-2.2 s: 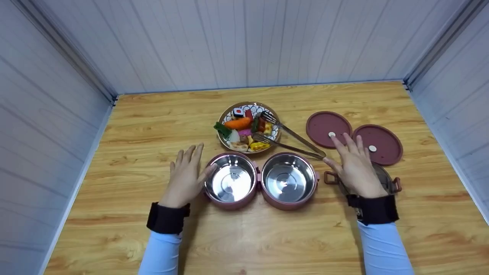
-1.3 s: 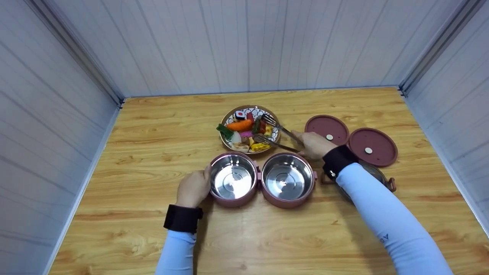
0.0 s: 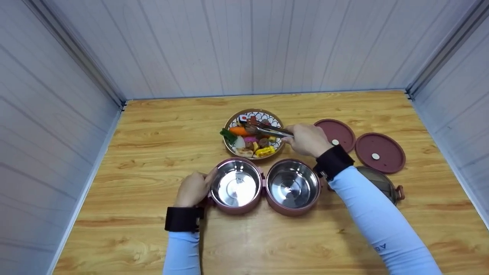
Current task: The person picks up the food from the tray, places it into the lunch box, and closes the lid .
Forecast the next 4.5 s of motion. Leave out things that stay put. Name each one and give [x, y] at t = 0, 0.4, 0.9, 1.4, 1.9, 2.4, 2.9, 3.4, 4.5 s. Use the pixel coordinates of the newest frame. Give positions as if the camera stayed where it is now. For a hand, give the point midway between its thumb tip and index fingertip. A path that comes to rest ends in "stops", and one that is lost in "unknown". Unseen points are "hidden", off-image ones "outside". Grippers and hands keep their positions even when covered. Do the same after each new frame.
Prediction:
metal tongs: [271, 131] [274, 133] [276, 141] [279, 139] [287, 145] [274, 169] [258, 177] [256, 178] [286, 144]
orange toy sausage: [240, 131] [240, 131] [247, 131] [248, 133] [253, 139] [241, 160] [233, 174] [229, 184] [229, 184]
right hand: [280, 135] [282, 137] [287, 144] [292, 143] [305, 153] [293, 175] [268, 176] [263, 175] [299, 146]

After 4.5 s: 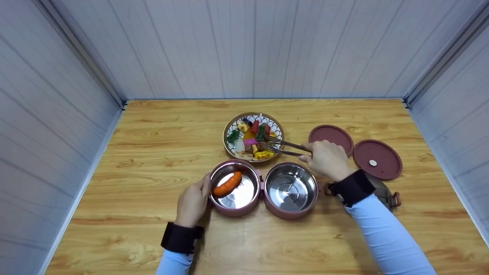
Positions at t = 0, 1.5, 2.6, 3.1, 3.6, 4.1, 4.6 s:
metal tongs: [286, 147] [254, 178] [293, 155] [284, 144] [271, 144] [269, 148] [269, 150]
brown toy meatball: [261, 146] [229, 170] [224, 177] stops
right hand: [298, 150] [267, 184] [306, 164] [298, 148] [283, 144] [282, 148] [281, 151]

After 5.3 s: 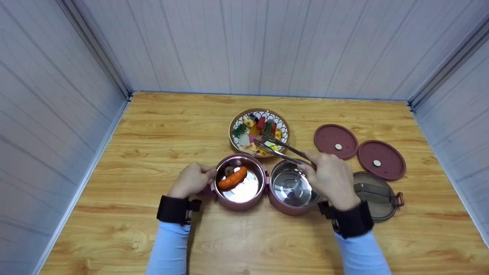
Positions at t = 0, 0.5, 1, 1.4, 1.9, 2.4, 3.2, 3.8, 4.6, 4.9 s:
metal tongs: [284, 151] [259, 184] [254, 190] [256, 185] [284, 163] [311, 153] [291, 142] [278, 137] [277, 140] [266, 160]
brown toy meatball: [260, 139] [231, 180] [228, 187] [230, 193] stops
yellow oblong toy food: [267, 151] [267, 151] [267, 151] [267, 151] [267, 151] [267, 151] [267, 151] [270, 145] [255, 146] [249, 174]
right hand: [297, 159] [274, 187] [267, 193] [272, 189] [303, 170] [326, 162] [304, 140] [303, 127] [293, 130] [287, 147]

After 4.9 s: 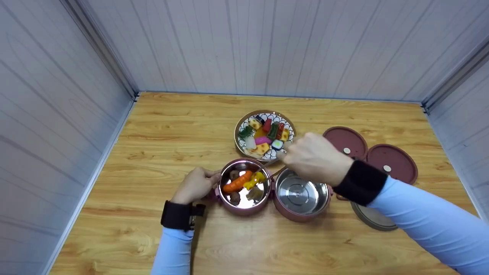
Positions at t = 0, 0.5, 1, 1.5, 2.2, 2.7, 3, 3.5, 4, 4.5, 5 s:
metal tongs: [272, 167] [264, 178] [269, 146] [298, 123] [296, 129] [293, 129] [293, 128] [300, 131] [286, 160] [272, 171] [270, 171]
yellow oblong toy food: [254, 180] [251, 189] stops
dark red toy meat strip: [280, 131] [280, 131] [280, 131] [280, 131] [280, 131] [280, 131] [279, 130] [282, 133] [265, 164] [259, 176] [258, 176]
right hand: [293, 155] [274, 166] [286, 136] [315, 120] [308, 127] [306, 128] [306, 127] [316, 129] [299, 157] [287, 168] [285, 167]

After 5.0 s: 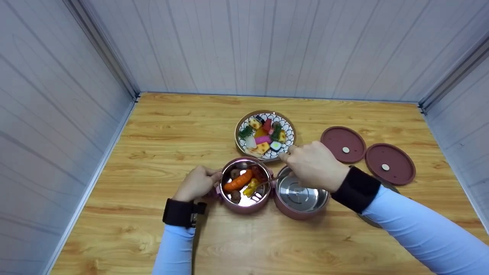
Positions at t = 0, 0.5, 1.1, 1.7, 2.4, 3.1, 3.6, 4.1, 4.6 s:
metal tongs: [271, 170] [280, 141] [296, 131] [294, 132] [299, 131] [276, 175] [275, 184] [274, 183] [278, 163]
green toy cucumber: [276, 132] [276, 132] [276, 132] [277, 131] [278, 129] [254, 178] [257, 186] [257, 194] [258, 195]
right hand: [285, 165] [295, 140] [309, 132] [307, 133] [311, 133] [293, 174] [294, 184] [294, 188] [293, 165]

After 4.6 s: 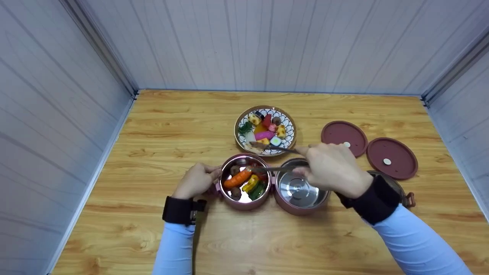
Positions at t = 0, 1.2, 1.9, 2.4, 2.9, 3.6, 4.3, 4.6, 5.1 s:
metal tongs: [277, 159] [280, 140] [284, 138] [281, 162] [270, 176] [272, 146] [281, 137] [281, 140] [280, 141]
toy lotus root slice: [252, 147] [253, 146] [254, 138] [247, 169] [246, 190] [249, 194] stops
right hand: [292, 161] [292, 142] [300, 139] [299, 157] [287, 170] [286, 144] [295, 135] [295, 138] [297, 140]

